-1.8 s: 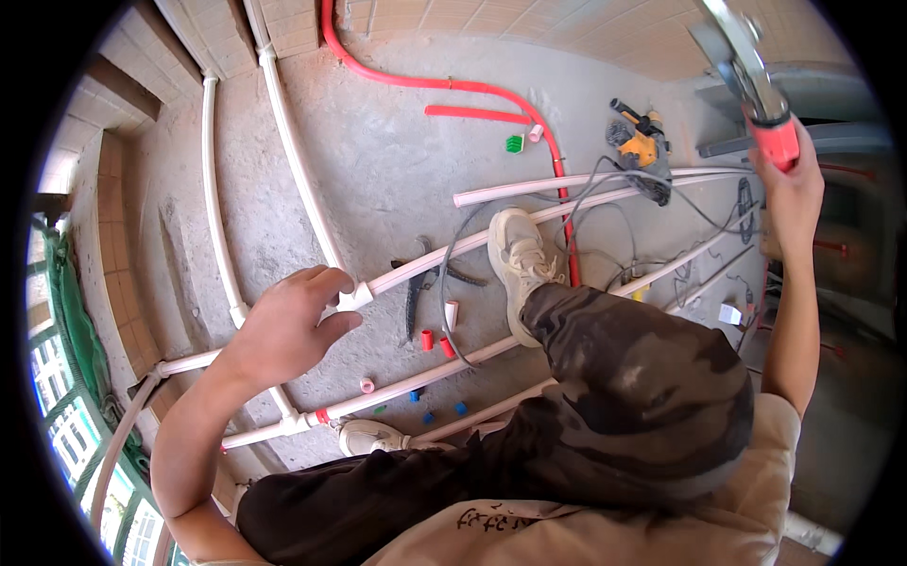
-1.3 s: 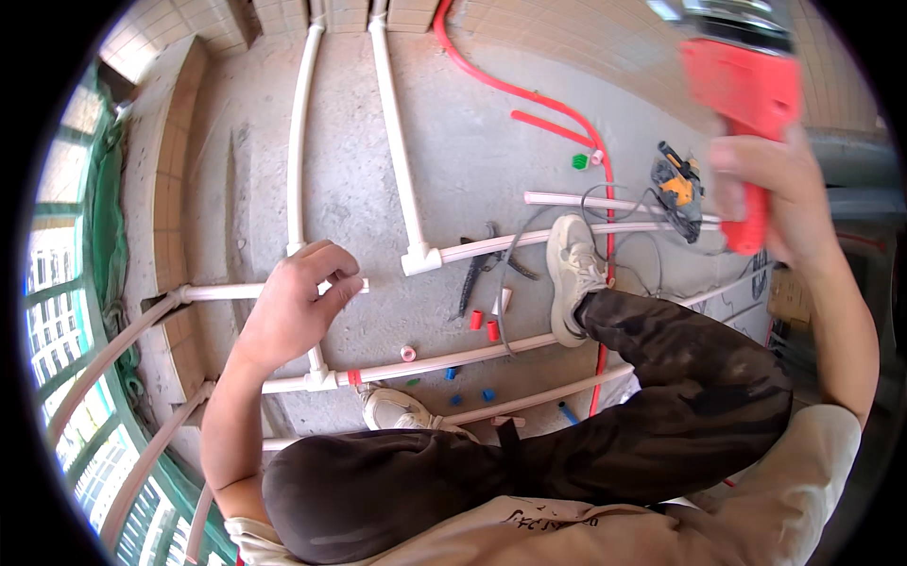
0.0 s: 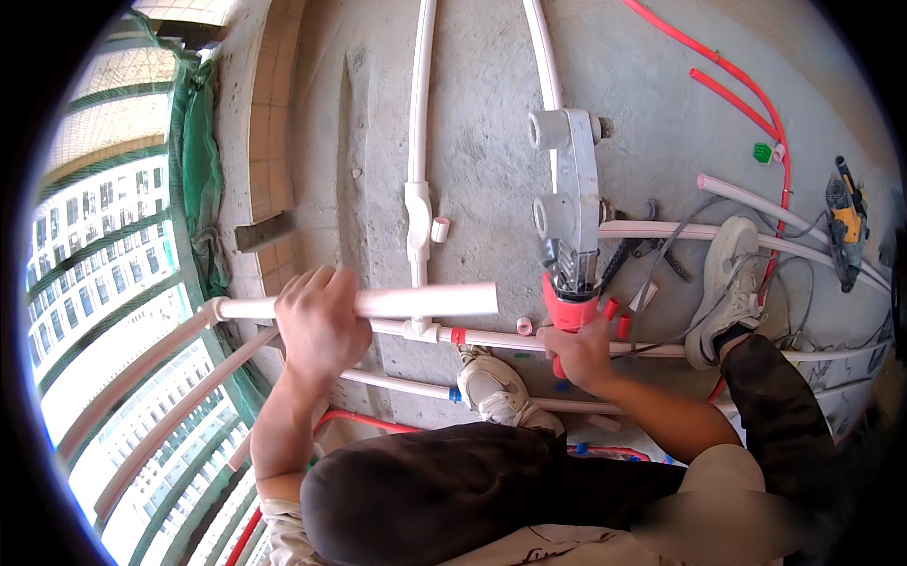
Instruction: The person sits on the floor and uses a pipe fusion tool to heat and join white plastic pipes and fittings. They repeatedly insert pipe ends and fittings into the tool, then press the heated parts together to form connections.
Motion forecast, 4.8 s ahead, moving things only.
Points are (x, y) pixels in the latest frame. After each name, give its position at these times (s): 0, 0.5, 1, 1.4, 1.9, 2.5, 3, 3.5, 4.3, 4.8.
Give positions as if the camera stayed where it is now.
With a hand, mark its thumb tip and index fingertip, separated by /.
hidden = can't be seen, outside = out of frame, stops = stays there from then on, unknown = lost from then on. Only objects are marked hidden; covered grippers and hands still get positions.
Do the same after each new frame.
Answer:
pipe fusion tool with red handle: (570, 252) (566, 234) (619, 157) (589, 165) (596, 162) (655, 148) (651, 156) (642, 187) (632, 193) (535, 271)
L-shaped white pipe with elbow: (234, 308) (235, 329) (297, 266) (333, 265) (326, 251) (326, 251) (326, 251) (326, 251) (302, 295) (241, 292)
left hand: (349, 299)/(343, 302) (355, 352)/(336, 353) (429, 263)/(426, 263) (456, 271)/(466, 250) (548, 233)/(552, 229) (535, 230)/(543, 226) (539, 245)/(571, 227) (465, 292)/(475, 271) (464, 302)/(443, 297) (396, 267)/(376, 267)
right hand: (543, 330)/(546, 335) (541, 320)/(545, 327) (602, 226)/(609, 219) (596, 234)/(599, 225) (606, 225)/(608, 219) (636, 225)/(633, 207) (636, 230)/(632, 213) (616, 256)/(615, 236) (591, 277)/(599, 276) (525, 354)/(530, 351)

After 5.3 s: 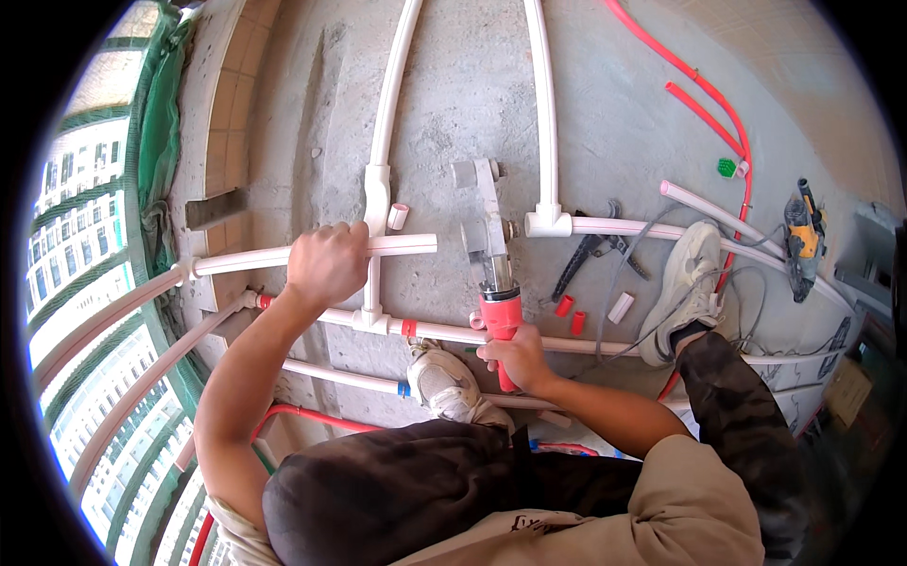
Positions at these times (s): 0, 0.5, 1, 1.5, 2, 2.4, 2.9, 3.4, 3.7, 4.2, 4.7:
L-shaped white pipe with elbow: (206, 266) (205, 258) (213, 252) (215, 249) (217, 252) (243, 262) (263, 397) (265, 379) (231, 350) (259, 376) (272, 383)
left hand: (357, 248)/(348, 247) (360, 247)/(354, 245) (368, 258)/(364, 257) (377, 254)/(373, 255) (387, 293)/(382, 291) (419, 322)/(412, 317) (407, 373)/(399, 370) (400, 372)/(387, 352) (401, 355)/(388, 334) (474, 347)/(464, 340) (514, 363)/(500, 364)
right hand: (482, 348)/(482, 336) (486, 346)/(482, 328) (477, 340)/(475, 326) (487, 365)/(480, 336) (571, 348)/(578, 335) (597, 209)/(621, 201) (772, 247)/(775, 227) (714, 356)/(719, 356) (736, 297)/(741, 295) (667, 247)/(674, 239) (665, 254)/(669, 243)

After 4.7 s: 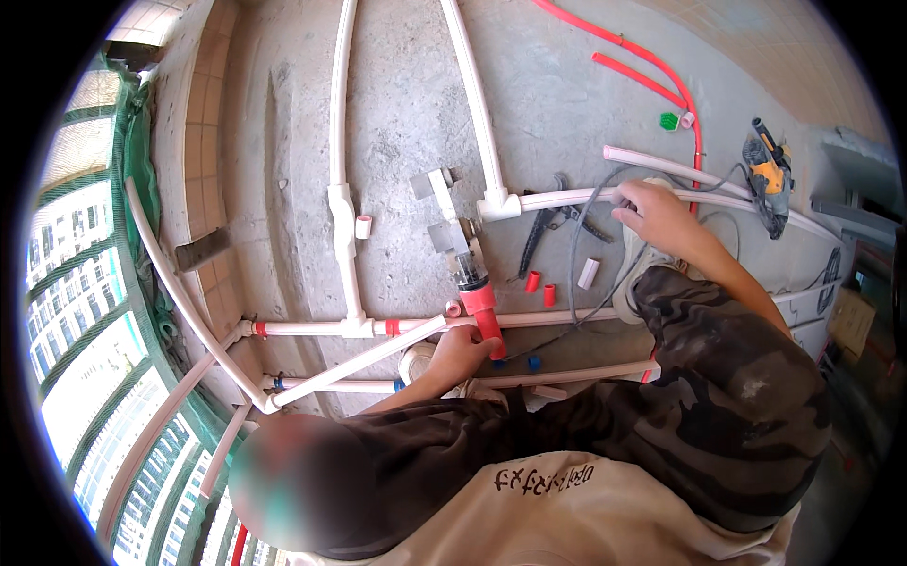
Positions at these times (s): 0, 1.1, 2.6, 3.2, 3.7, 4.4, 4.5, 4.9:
left hand: (496, 344)/(485, 348) (526, 141)/(524, 137) outside/(488, 2) (450, 109)/(446, 102) (509, 113)/(500, 111) (471, 158)/(455, 151) (470, 162)/(454, 153) (461, 174)/(444, 163)
right hand: (618, 214)/(621, 203) (678, 245)/(673, 246) (568, 401)/(565, 401) (471, 437)/(469, 440) (543, 447)/(556, 463) (470, 466)/(469, 475) (469, 462)/(469, 471) (459, 460)/(464, 467)

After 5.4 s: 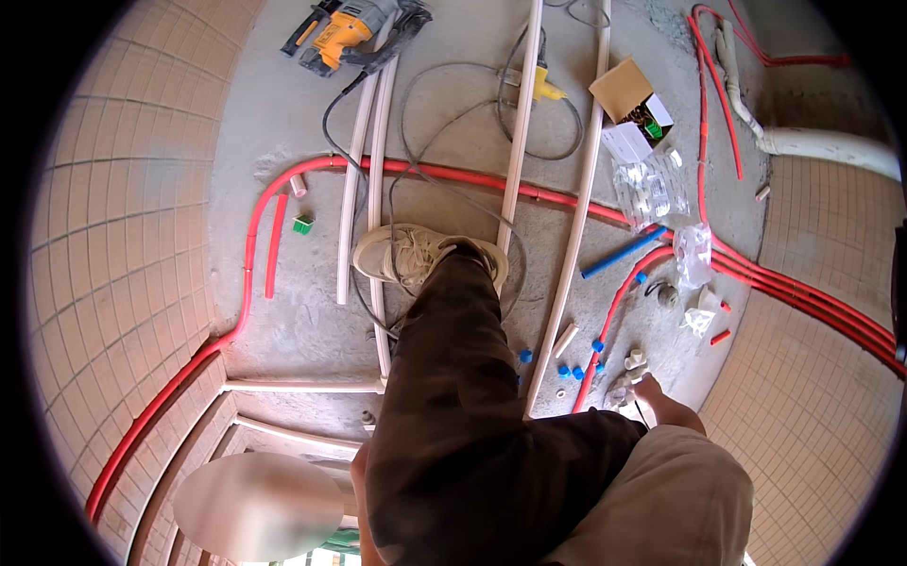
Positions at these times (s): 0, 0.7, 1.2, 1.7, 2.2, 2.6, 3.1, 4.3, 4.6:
white plastic valve fitting: (633, 379) (646, 384) (525, 161) (317, 302) (336, 327) (344, 328) (358, 306) (347, 297) (356, 295)
left hand: (389, 445)/(385, 437) (399, 438)/(395, 436) (359, 408)/(350, 406) (355, 355)/(322, 345) (337, 338)/(330, 330) (316, 306)/(314, 296) (332, 279)/(332, 269) (353, 302)/(346, 292) (354, 291)/(351, 281)
right hand: (628, 387)/(642, 380) (657, 383)/(664, 368) (536, 124)/(533, 108) (292, 311)/(287, 287) (333, 293)/(334, 269) (396, 286)/(387, 292) (394, 277)/(388, 276) stops

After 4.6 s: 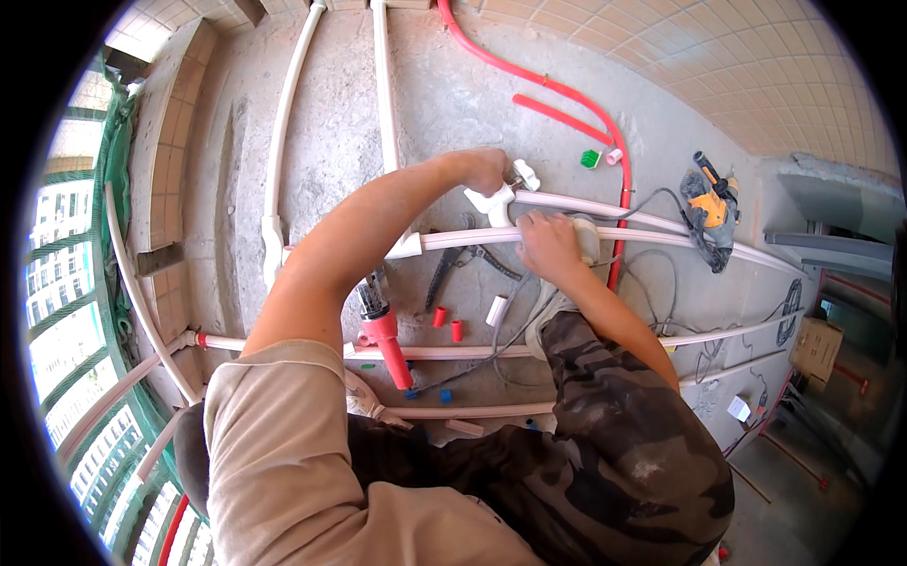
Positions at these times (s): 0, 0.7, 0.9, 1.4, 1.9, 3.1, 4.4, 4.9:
L-shaped white pipe with elbow: (187, 393) (187, 393) (187, 393) (187, 393) (187, 393) (187, 393) (204, 401) (211, 409)
white plastic valve fitting: (499, 195) (501, 197) (500, 194) (496, 197) (501, 196) (518, 199) stops
loose straight white pipe: (609, 211) (609, 211) (633, 212) (625, 215) (632, 220) (647, 221) stops
left hand: (496, 192)/(499, 186) (510, 198)/(502, 187) (508, 195)/(498, 184) (503, 203)/(501, 190) (505, 198)/(500, 186) (496, 195)/(499, 193) (302, 396)/(289, 371) (315, 399)/(302, 391)
right hand: (525, 243)/(527, 232) (526, 239)/(526, 230) (539, 212)/(541, 203) (545, 206)/(544, 203) (539, 201)/(542, 195) (518, 238)/(510, 228) (490, 381)/(487, 350) (393, 374)/(398, 354)

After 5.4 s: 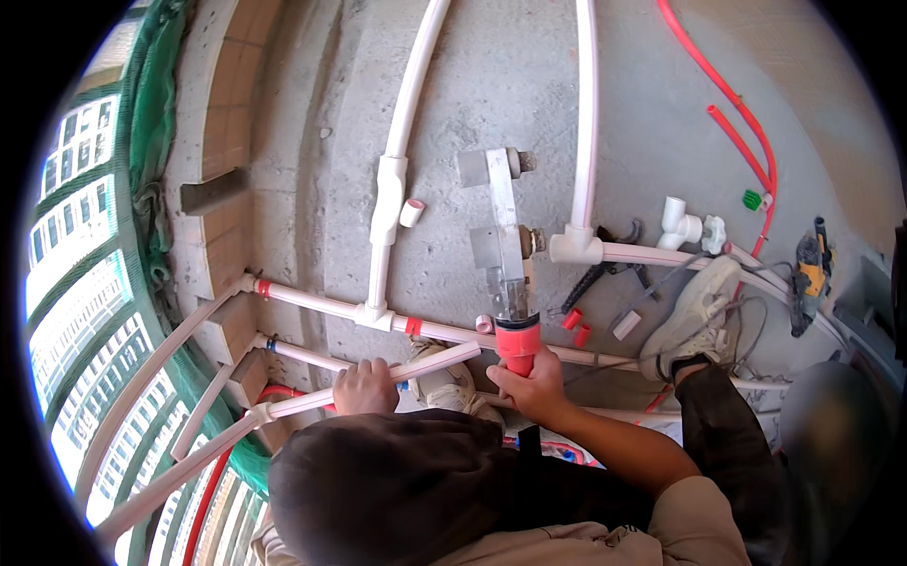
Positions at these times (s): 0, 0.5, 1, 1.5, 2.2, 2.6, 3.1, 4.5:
pipe fusion tool with red handle: (509, 276) (514, 287) (523, 275) (524, 274) (526, 274) (525, 273) (545, 278) (563, 254)
L-shaped white pipe with elbow: (276, 410) (208, 345) (220, 272) (237, 255) (245, 247) (250, 240) (267, 220) (299, 232)
left hand: (398, 370)/(377, 374) (374, 324)/(319, 321) (396, 280)/(341, 272) (407, 267)/(354, 258) (413, 266)/(358, 256) (443, 269)/(400, 252) (470, 272)/(424, 260) (477, 279)/(435, 273)
right hand: (495, 370)/(500, 353) (487, 374)/(494, 363) (482, 358)/(488, 347) (485, 363)/(492, 353) (490, 365)/(497, 357) (490, 367)/(497, 360) (503, 375)/(511, 373) (594, 287)/(618, 265)

